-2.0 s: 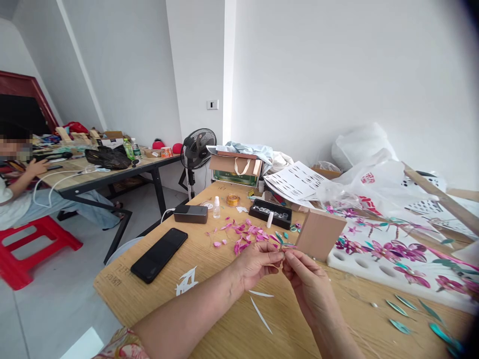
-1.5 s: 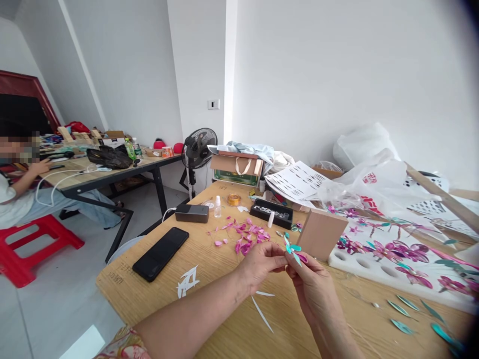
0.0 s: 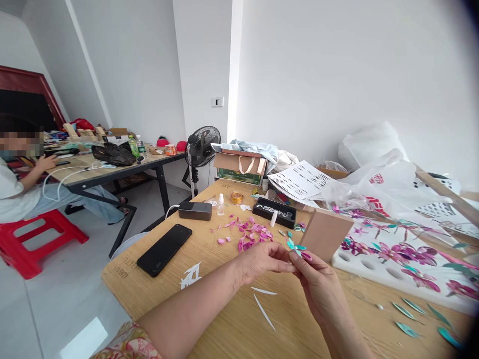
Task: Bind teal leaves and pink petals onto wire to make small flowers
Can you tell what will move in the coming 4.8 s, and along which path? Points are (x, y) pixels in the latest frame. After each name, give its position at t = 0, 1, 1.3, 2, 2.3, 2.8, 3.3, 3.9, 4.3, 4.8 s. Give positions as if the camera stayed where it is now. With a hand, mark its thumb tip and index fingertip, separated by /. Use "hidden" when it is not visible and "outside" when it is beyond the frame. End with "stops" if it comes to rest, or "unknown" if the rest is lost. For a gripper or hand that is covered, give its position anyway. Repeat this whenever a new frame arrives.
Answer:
wire flower sprig with teal leaves and pink petals: (296, 249) (294, 249) (302, 249) (288, 243) (298, 249) (301, 252) (291, 242) (296, 243) (295, 243) (292, 241)
left hand: (299, 270)/(294, 263) (297, 259)/(285, 260) (298, 270)/(297, 267) (296, 260)/(287, 263) (297, 260)/(284, 260) (297, 266)/(294, 269) (295, 259)/(283, 261) (304, 270)/(292, 263) (300, 264)/(296, 269) (296, 258)/(286, 262)

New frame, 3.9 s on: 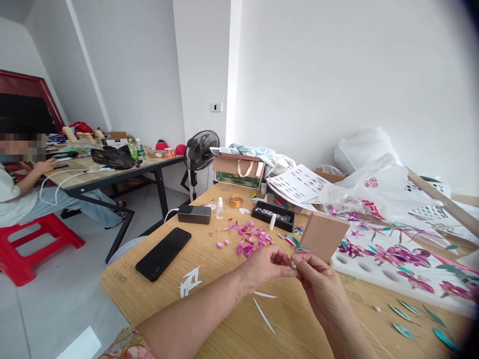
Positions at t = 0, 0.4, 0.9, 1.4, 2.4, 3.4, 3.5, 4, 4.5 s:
wire flower sprig with teal leaves and pink petals: (294, 245) (293, 246) (290, 244) (299, 245) (282, 245) (282, 244) (283, 243) (284, 244) (292, 245)
thin peach binding thread: hidden hidden (358, 320) (355, 319) (350, 318) (347, 315) (348, 316) (354, 323) (355, 324)
left hand: (302, 272)/(290, 266) (298, 267)/(294, 271) (294, 261)/(284, 264) (301, 267)/(297, 259) (286, 249)/(280, 252) (287, 252)/(278, 251) (287, 252)/(282, 251) (288, 252)/(283, 253) (289, 252)/(290, 258)
right hand: (294, 257)/(295, 264) (292, 257)/(292, 266) (291, 256)/(290, 261) (296, 256)/(297, 264) (276, 257)/(276, 260) (275, 258)/(273, 262) (278, 258)/(275, 263) (278, 258)/(277, 266) (283, 258)/(282, 267)

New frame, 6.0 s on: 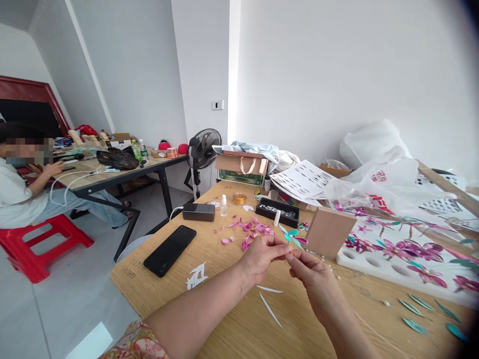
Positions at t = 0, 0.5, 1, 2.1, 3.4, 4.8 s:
wire flower sprig with teal leaves and pink petals: (292, 237) (289, 237) (286, 237) (280, 235) (286, 240) (286, 237)
thin peach binding thread: (362, 319) (363, 322) (364, 321) (355, 307) (360, 304) (377, 336)
left hand: (295, 248)/(289, 251) (293, 248)/(292, 250) (293, 249)/(286, 250) (286, 240)/(280, 244) (292, 250)/(286, 254) (290, 247)/(283, 246)

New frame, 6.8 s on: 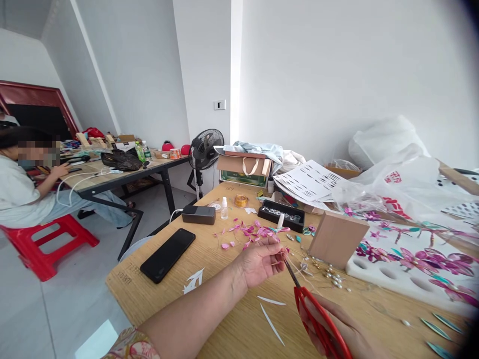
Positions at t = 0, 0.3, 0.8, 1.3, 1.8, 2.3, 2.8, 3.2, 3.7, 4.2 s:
red-handled scissors: (307, 301) (306, 298) (308, 295) (308, 295) (309, 295) (307, 296) (306, 296) (307, 297) (311, 298) (361, 311)
thin peach binding thread: (304, 277) (306, 279) hidden hidden hidden hidden hidden hidden (290, 274) (301, 278)
left hand: (282, 247)/(278, 246) (283, 248)/(278, 246) (286, 250)/(280, 249) (287, 251)/(284, 254) (288, 253)/(282, 253) (287, 253)/(282, 254) (285, 251)/(279, 252) (287, 253)/(282, 256) (281, 243)/(275, 248) (277, 238)/(270, 242)
right hand: (302, 295)/(305, 323) (302, 293)/(304, 317) (301, 290)/(302, 315) (304, 285)/(304, 318) (311, 286)/(304, 316) (305, 287)/(302, 321) (305, 286)/(300, 318) (306, 286)/(302, 321) (310, 290)/(304, 318) (337, 306)/(331, 299)

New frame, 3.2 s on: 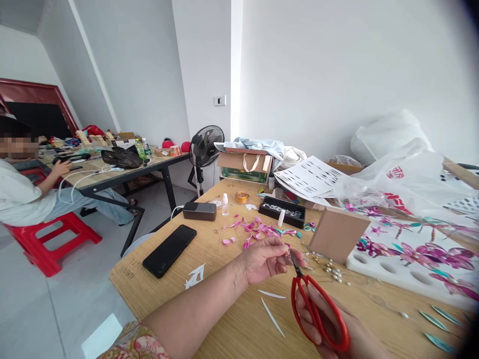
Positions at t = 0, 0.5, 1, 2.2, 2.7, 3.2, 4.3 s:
wire flower sprig with teal leaves and pink petals: (285, 242) (281, 237) (277, 237) (305, 256) (289, 243) (283, 244) (292, 241)
red-handled scissors: (307, 290) (311, 291) (360, 304) (351, 280) hidden hidden (306, 294)
thin peach binding thread: hidden (290, 268) (301, 273) (317, 275) (317, 303) (344, 319) hidden
left hand: (288, 248)/(282, 251) (281, 239)/(276, 243) (277, 233)/(270, 237) (302, 270)/(296, 269) (289, 253)/(285, 253) (286, 247)/(281, 247) (296, 253)/(291, 255)
right hand: (306, 280)/(302, 313) (310, 283)/(304, 310) (337, 299)/(331, 292) (322, 277)/(337, 275) unknown

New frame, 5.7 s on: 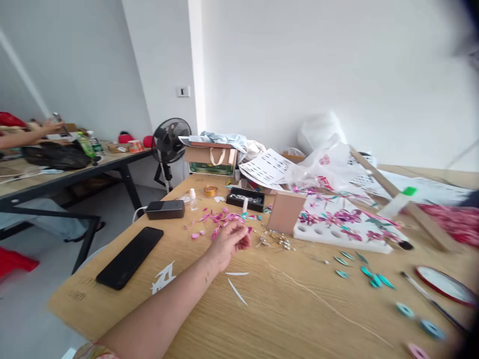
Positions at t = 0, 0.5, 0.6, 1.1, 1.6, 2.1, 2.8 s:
wire flower sprig with teal leaves and pink petals: (244, 224) (246, 223) (243, 220) (247, 222) (255, 226) (252, 229) (251, 228)
left hand: (250, 229)/(246, 233) (250, 229)/(246, 233) (249, 227)/(245, 232) (252, 230)/(249, 234) (260, 238)/(255, 243) (260, 242)/(251, 244) (260, 241)/(257, 242)

